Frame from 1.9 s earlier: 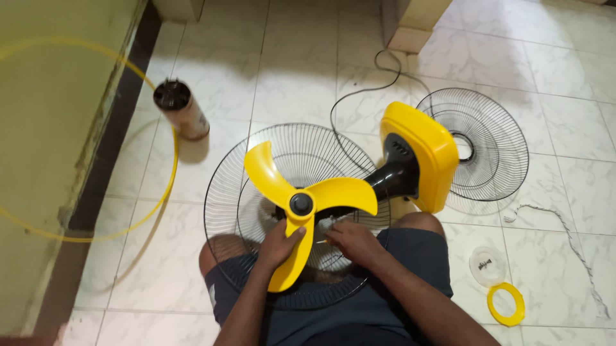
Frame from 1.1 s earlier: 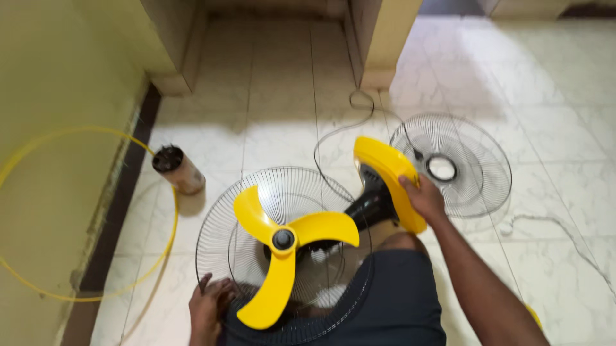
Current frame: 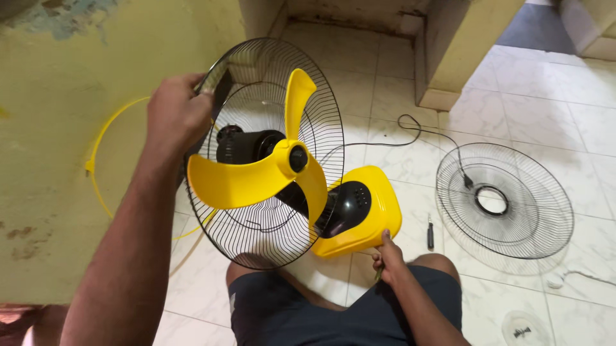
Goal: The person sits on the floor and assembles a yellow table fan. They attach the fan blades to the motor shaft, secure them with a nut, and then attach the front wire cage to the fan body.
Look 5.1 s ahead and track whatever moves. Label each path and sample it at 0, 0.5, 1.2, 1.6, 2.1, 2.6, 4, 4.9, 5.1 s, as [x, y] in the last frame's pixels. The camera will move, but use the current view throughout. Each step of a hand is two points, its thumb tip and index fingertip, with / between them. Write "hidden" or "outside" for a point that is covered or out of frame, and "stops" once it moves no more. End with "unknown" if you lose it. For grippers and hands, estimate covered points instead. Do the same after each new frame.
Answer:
yellow and black table fan: [289, 178] [324, 169] [356, 172] [335, 174] [331, 172] [327, 173] [319, 163] stops
green-handled screwdriver: [377, 275] [380, 262] [470, 194] [428, 211] [394, 195] hidden hidden hidden hidden
left hand: [208, 93]/[207, 78] [286, 65]/[299, 42] [393, 99]/[400, 84] [375, 198]/[375, 170] [363, 200]/[359, 185] [356, 188]/[355, 177] [344, 179]/[340, 171] [344, 184]/[341, 173] [347, 190]/[336, 180]
right hand: [387, 231]/[375, 239] [382, 227]/[382, 235] [382, 179]/[370, 190] [367, 204]/[365, 216] [368, 196]/[361, 206] [355, 201]/[357, 202] [337, 191]/[335, 195] [333, 202]/[338, 198] [340, 194]/[337, 196]

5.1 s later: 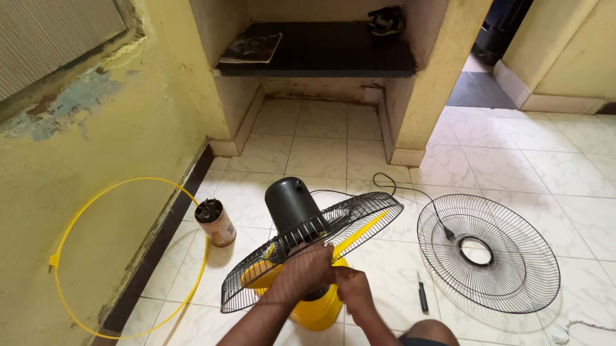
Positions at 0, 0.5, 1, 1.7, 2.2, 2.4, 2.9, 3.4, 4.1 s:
green-handled screwdriver: hidden hidden [351, 323] [362, 328] [367, 330] [368, 331] [355, 342] stops
left hand: [337, 270]/[325, 260] [333, 271]/[328, 263] [335, 275]/[327, 263] [333, 269]/[328, 260] [330, 267]/[330, 261] [328, 267]/[328, 268] [333, 266]/[331, 269] [332, 269]/[329, 265] [331, 269]/[339, 236]
right hand: [330, 272]/[328, 274] [327, 275]/[329, 283] [337, 267]/[331, 281] [327, 277]/[329, 279] [337, 283]/[339, 276] [366, 291]/[364, 295] [384, 299]/[375, 304] [336, 273]/[316, 293] [336, 272]/[316, 282]

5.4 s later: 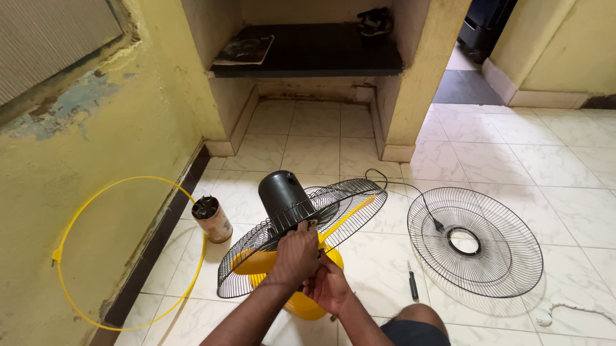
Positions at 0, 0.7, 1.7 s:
right hand: [324, 251]/[306, 266] [317, 264]/[317, 269] [326, 253]/[318, 260]

